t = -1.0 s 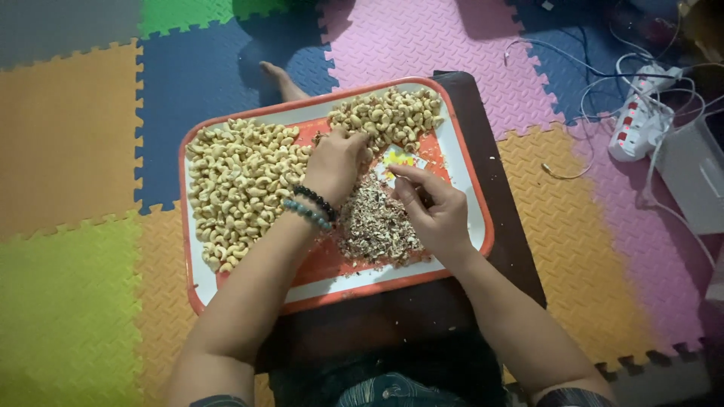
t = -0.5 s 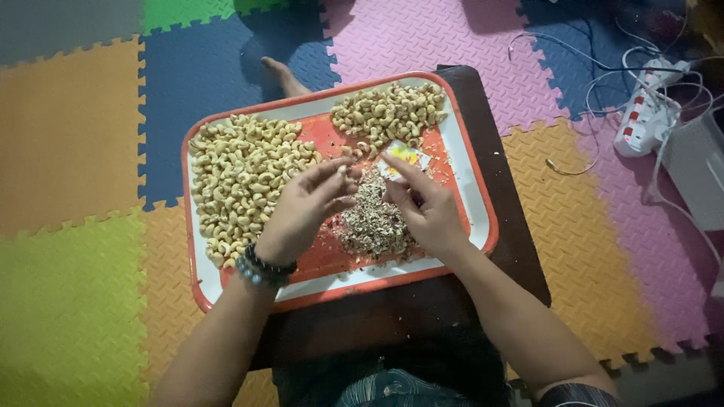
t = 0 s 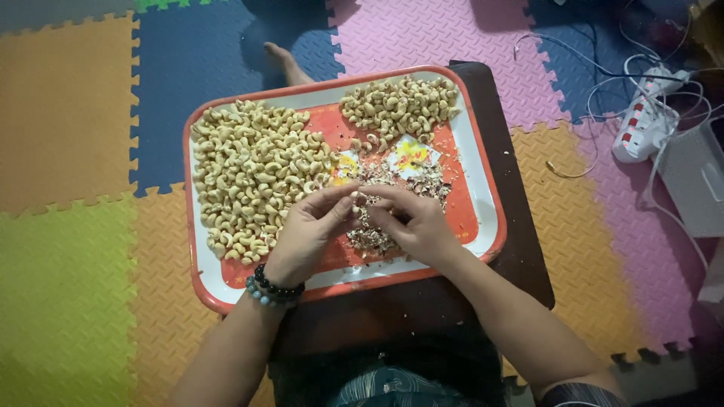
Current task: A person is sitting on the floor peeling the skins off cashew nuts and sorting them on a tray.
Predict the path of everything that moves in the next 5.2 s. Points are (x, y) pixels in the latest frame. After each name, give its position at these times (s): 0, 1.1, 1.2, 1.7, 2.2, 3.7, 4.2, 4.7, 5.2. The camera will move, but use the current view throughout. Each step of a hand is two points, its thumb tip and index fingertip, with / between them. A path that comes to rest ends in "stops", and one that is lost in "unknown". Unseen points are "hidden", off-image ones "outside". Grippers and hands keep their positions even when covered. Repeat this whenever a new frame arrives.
left hand: (348, 200)/(353, 186) (355, 208)/(356, 189) (357, 211)/(357, 192) (356, 210)/(357, 194) (358, 213)/(357, 198) (359, 210)/(354, 178) (358, 218)/(347, 172) (356, 223)/(341, 166) (350, 211)/(355, 187)

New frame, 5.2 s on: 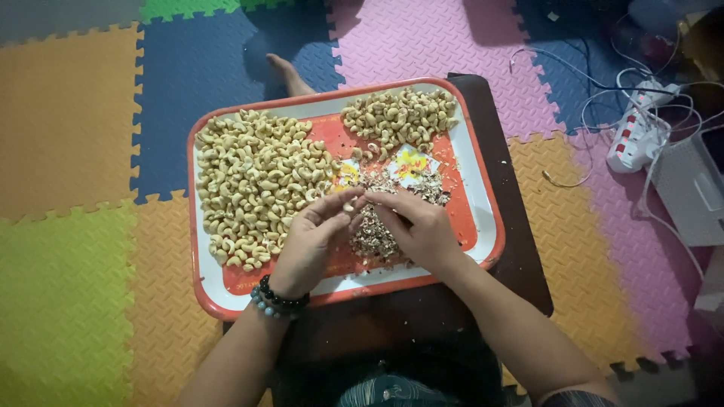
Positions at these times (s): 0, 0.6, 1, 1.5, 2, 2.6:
small peeling knife: hidden hidden hidden (401, 181) (414, 170) (383, 193)
left hand: (349, 215)/(354, 191) (354, 209)/(356, 197) (359, 215)/(358, 205) (307, 179)/(300, 164) (349, 152)/(355, 152) (370, 209)/(379, 182)
right hand: (379, 207)/(369, 196) (375, 211)/(364, 195) (374, 211)/(363, 199) (402, 188)/(393, 173) (417, 175)/(408, 159) (387, 208)/(376, 186)

